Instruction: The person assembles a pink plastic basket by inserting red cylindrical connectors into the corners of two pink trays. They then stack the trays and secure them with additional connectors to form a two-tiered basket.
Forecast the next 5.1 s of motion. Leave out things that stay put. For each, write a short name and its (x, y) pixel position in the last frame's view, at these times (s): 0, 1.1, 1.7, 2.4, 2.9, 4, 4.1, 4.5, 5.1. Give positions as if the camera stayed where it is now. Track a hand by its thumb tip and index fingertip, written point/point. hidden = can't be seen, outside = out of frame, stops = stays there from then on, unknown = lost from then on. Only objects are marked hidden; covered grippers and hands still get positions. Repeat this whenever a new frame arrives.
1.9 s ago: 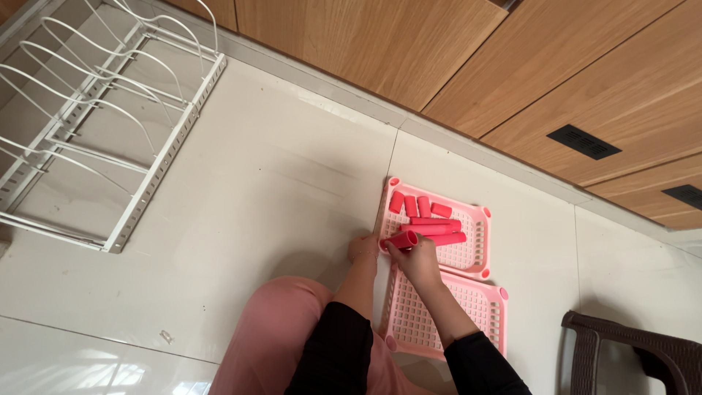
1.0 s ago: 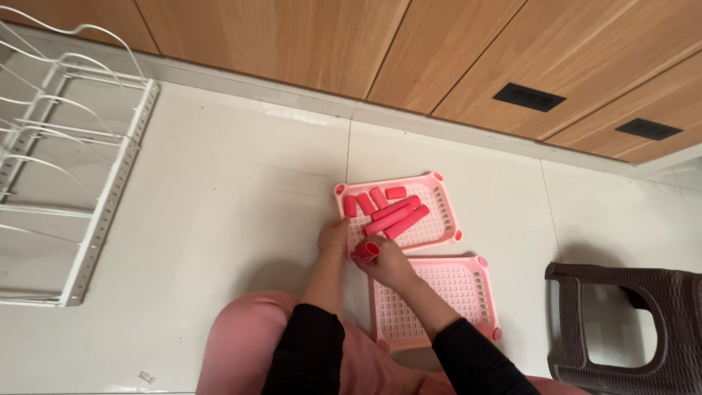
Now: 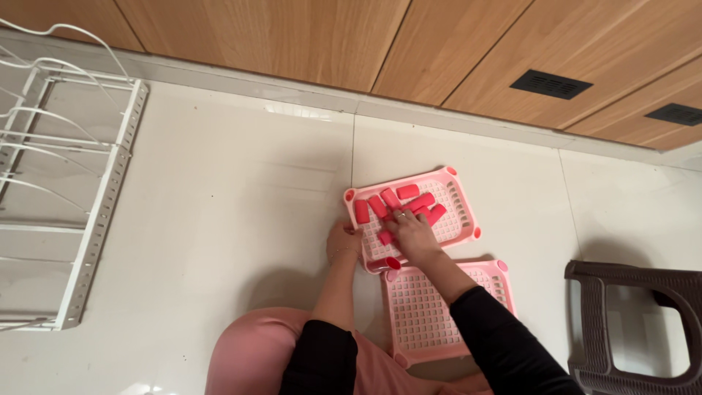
pink plastic tray: (412, 218) (417, 216) (413, 218) (393, 220) (383, 227) (376, 227) stops
long red tube: (404, 218) (354, 187) (354, 184) (328, 166) stops
long red tube: (423, 221) (423, 221) (423, 221) (402, 229) (440, 227) (460, 269) (459, 266) (458, 263) (444, 235)
long red tube: (415, 204) (415, 204) (415, 204) (415, 204) (415, 204) (415, 204) (415, 204) (415, 204) (390, 220)
left hand: (360, 230)/(352, 228) (363, 227)/(347, 203) (361, 227)/(345, 203) (334, 196)/(330, 188) (352, 211)/(350, 228) (335, 208)/(338, 234) (335, 208)/(337, 234) (349, 215)/(345, 225) (382, 243)/(380, 228)
right hand: (393, 238)/(383, 222) (356, 191)/(363, 176) (350, 187)/(358, 178) (400, 240)/(383, 228) (436, 226)/(443, 211) (460, 273)/(467, 264) (460, 271)/(466, 261) (456, 268)/(463, 260) (430, 234)/(443, 240)

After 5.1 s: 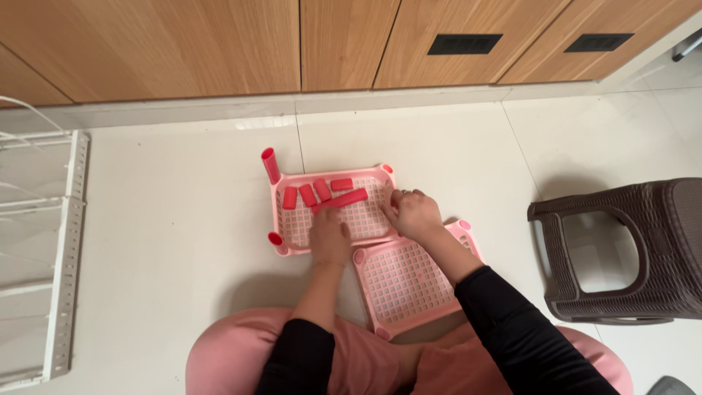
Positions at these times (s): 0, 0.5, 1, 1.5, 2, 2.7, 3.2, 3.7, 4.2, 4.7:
long red tube: (395, 203) (409, 226) stops
long red tube: (340, 202) (345, 200) (362, 211) (378, 170) (393, 153) (387, 155) (385, 153) (384, 151) (390, 149) (394, 170)
short red cap: (322, 190) (322, 190) (322, 190) (322, 190) (322, 190) (322, 190) (317, 185) (344, 185) hidden hidden
short red cap: (341, 184) (341, 184) (341, 184) (341, 184) (341, 184) (341, 184) (341, 184) (361, 188) (362, 199) (334, 273)
left hand: (342, 226)/(338, 213) (335, 221)/(327, 211) (346, 231)/(341, 220) (355, 213)/(336, 193) (352, 236)/(337, 210) (354, 235)/(336, 208) (344, 185)/(300, 184) (365, 203)/(352, 179) (357, 207)/(352, 195) (337, 277)/(330, 278)
right hand: (381, 206)/(397, 208) (396, 179)/(402, 180) (388, 185)/(385, 175) (393, 164)/(391, 156) (410, 151)/(410, 142) (399, 155)/(396, 143) (397, 155)/(394, 144) (399, 151)/(393, 143) (397, 156)/(397, 132) (441, 263)/(453, 259)

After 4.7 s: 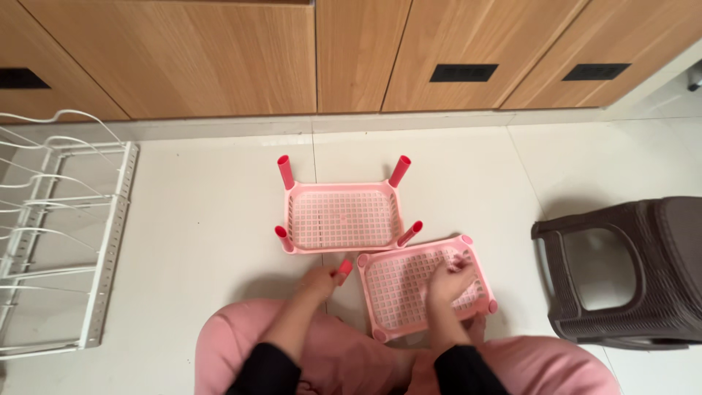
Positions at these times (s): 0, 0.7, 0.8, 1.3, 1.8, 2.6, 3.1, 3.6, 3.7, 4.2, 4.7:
pink plastic tray: (342, 217) (342, 217) (342, 217) (348, 213) (388, 233) (397, 230) stops
pink plastic tray: (424, 285) (421, 279) (422, 277) (506, 240) (425, 192) (419, 198) (414, 204) (408, 208) stops
long red tube: (284, 238) (284, 238) (284, 234) (306, 236) (351, 253) (355, 254) (350, 257) hidden hidden hidden hidden
long red tube: (285, 172) (285, 172) (285, 172) (286, 177) (336, 190) stops
long red tube: (409, 234) (409, 234) (409, 234) (411, 224) (476, 244) (463, 252) stops
long red tube: (399, 170) (399, 170) (399, 170) (394, 159) (446, 185) stops
short red cap: (344, 269) (358, 280) stops
left hand: (347, 272)/(341, 274) (335, 251)/(323, 230) (305, 248)/(275, 228) (311, 236)/(297, 228) (358, 258)/(345, 238) (333, 241)/(341, 238) (350, 246)/(344, 240) (348, 245)/(353, 244) (350, 245)/(353, 244) (350, 243)/(358, 249) (349, 238)/(356, 247)
right hand: (447, 265)/(459, 262) (423, 306)/(432, 316) (422, 304)/(429, 312) (512, 272)/(508, 272) (431, 227)/(428, 223) (421, 234)/(421, 232) (420, 237)/(418, 236) (505, 217)/(504, 230) (512, 215)/(507, 223) (486, 223)/(479, 228) (482, 229)/(480, 230)

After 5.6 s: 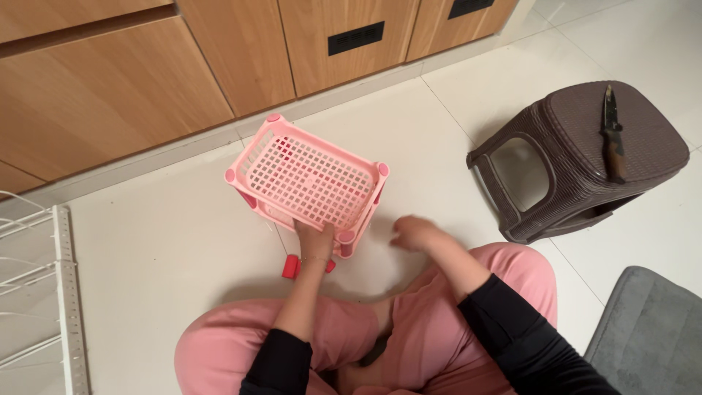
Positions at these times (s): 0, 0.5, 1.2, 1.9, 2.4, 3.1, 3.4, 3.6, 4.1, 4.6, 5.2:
pink plastic tray: (313, 203) (330, 187) (339, 179) (342, 179) (327, 193) stops
pink plastic tray: (308, 180) (331, 148) (350, 148) (341, 158) (330, 164) (324, 173) stops
long red tube: (248, 200) hidden hidden (412, 176) (393, 198) (383, 215) (383, 215) (383, 215) (383, 215) (383, 215) hidden
long red tube: (282, 146) (318, 170) (380, 212) (298, 219) (288, 214) (265, 209) stops
long red tube: (376, 197) (380, 200) (300, 214) hidden hidden (275, 159) (275, 159) (275, 159) hidden hidden hidden
left hand: (327, 223)/(303, 206) (319, 184)/(310, 162) (371, 209)/(366, 198) (349, 188)/(342, 173) (390, 184)/(384, 180) (266, 207)/(246, 189) (238, 188)/(208, 173) (217, 137)/(171, 112) (293, 189)/(256, 173) (276, 100)/(248, 66) (227, 201)/(231, 205)
right hand: (392, 244)/(395, 229) (381, 212)/(385, 186) (368, 223)/(366, 213) (393, 189)/(404, 171) (383, 201)/(384, 192) (420, 152)/(429, 142) (345, 170)/(358, 131) (343, 198)/(350, 166) (380, 98)/(398, 73) (368, 133)/(378, 116) (331, 194)/(334, 174)

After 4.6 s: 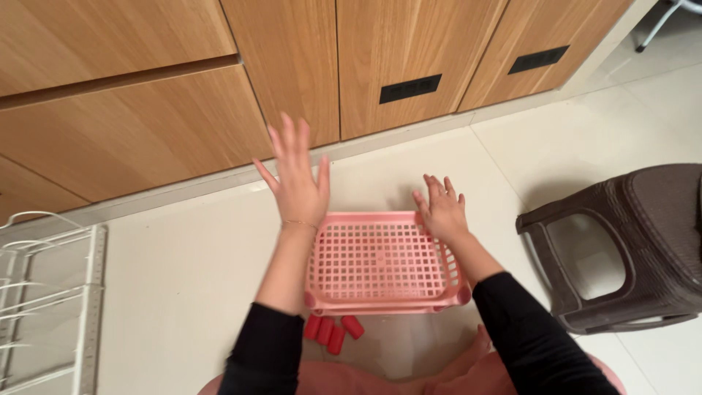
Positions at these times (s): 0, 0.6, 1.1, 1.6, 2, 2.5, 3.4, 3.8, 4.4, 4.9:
pink plastic tray: (378, 274) (378, 274) (366, 294) (369, 246) (389, 251) (378, 255) (374, 258) stops
pink plastic tray: (383, 259) (383, 259) (370, 275) (437, 239) (417, 271) (393, 275) (379, 274) stops
long red tube: (453, 301) hidden hidden (436, 163) (432, 199) (396, 199) (384, 202) stops
long red tube: (315, 307) (315, 307) (287, 343) (440, 336) (452, 330) hidden hidden hidden (428, 318) (428, 318)
long red tube: hidden hidden hidden (362, 171) hidden hidden (320, 229) stops
long red tube: hidden hidden hidden hidden (377, 329) (371, 333) (359, 341) stops
short red cap: (336, 339) (336, 339) (336, 339) (336, 339) (336, 339) hidden hidden (327, 329) (374, 329) (335, 315)
short red cap: (352, 326) (352, 326) (352, 326) (352, 326) (352, 326) hidden hidden (314, 305) (428, 283) (459, 297)
left hand: (326, 161)/(302, 124) (257, 249)/(260, 251) (275, 282)/(284, 282) (335, 295)/(330, 277) (352, 306)/(350, 282) (375, 315)/(358, 296) (347, 342)/(346, 300) (323, 313)/(310, 296) (381, 320)/(355, 286) (323, 303)/(322, 308)
right hand: (416, 195)/(428, 177) (372, 268)/(377, 244) (395, 310)/(387, 293) (465, 234)/(453, 236) (458, 255)/(452, 262) (417, 273)/(438, 255) (412, 271)/(431, 245) (413, 268)/(442, 237) (432, 294)/(429, 272) (458, 291)/(467, 294)

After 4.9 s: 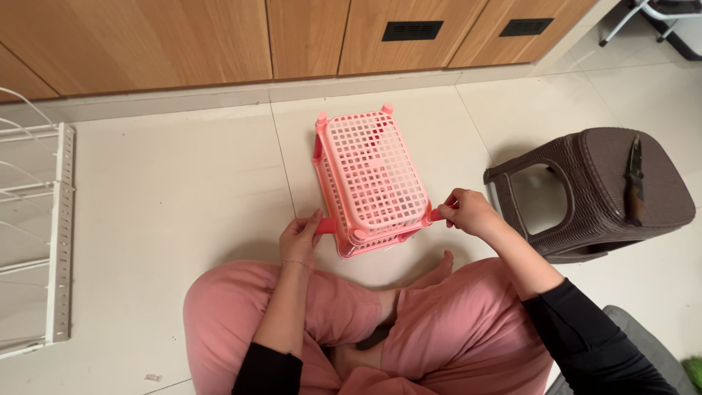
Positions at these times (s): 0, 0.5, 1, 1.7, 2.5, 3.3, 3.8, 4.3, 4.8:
pink plastic tray: (373, 173) (373, 173) (373, 173) (373, 173) (373, 173) (372, 172) (405, 167) (401, 172) (401, 172)
pink plastic tray: (364, 199) (364, 199) (364, 199) (364, 199) (364, 199) (361, 198) (386, 193) stops
long red tube: (377, 133) (377, 133) (377, 133) (377, 133) (377, 133) (371, 134) (354, 143) (336, 153) (336, 153)
long red tube: (407, 235) (407, 235) (407, 235) hidden hidden hidden (444, 168) (438, 168) (438, 168)
long red tube: (318, 146) (318, 146) (318, 146) (318, 146) (318, 146) (312, 146) (333, 193) (333, 208) (333, 208)
long red tube: (349, 246) (349, 246) (349, 246) (349, 246) hidden hidden (434, 228) (441, 225) (441, 225)
short red cap: (293, 244) (293, 244) (293, 244) (293, 244) (293, 244) (293, 244) (308, 236) (323, 227) (318, 222)
short red cap: (305, 248) (305, 248) (305, 248) (305, 248) (305, 248) (305, 248) (321, 243) (338, 239) (349, 191)
short red cap: (326, 226) (329, 228) (323, 231) (360, 232) (354, 237) (424, 222) (459, 214) (471, 209) (471, 209)
short red cap: (439, 214) (434, 211) (429, 214) (435, 211) (435, 211) (438, 212) (471, 146) (466, 143) (466, 143)
left hand: (317, 213)/(314, 219) (319, 216)/(317, 221) (314, 219)/(312, 226) (311, 217)/(327, 218) (363, 244)/(355, 238) (359, 251)/(358, 238) (312, 241)/(307, 228) (343, 234)/(333, 231) (334, 210)/(336, 216)
right hand: (440, 207)/(446, 211) (428, 197)/(443, 201) (412, 166)/(420, 156) (364, 228)/(371, 219) (353, 240)/(360, 234) (344, 232)/(361, 182) (459, 213)/(432, 193) (384, 232)/(379, 214) (361, 191)/(360, 181)

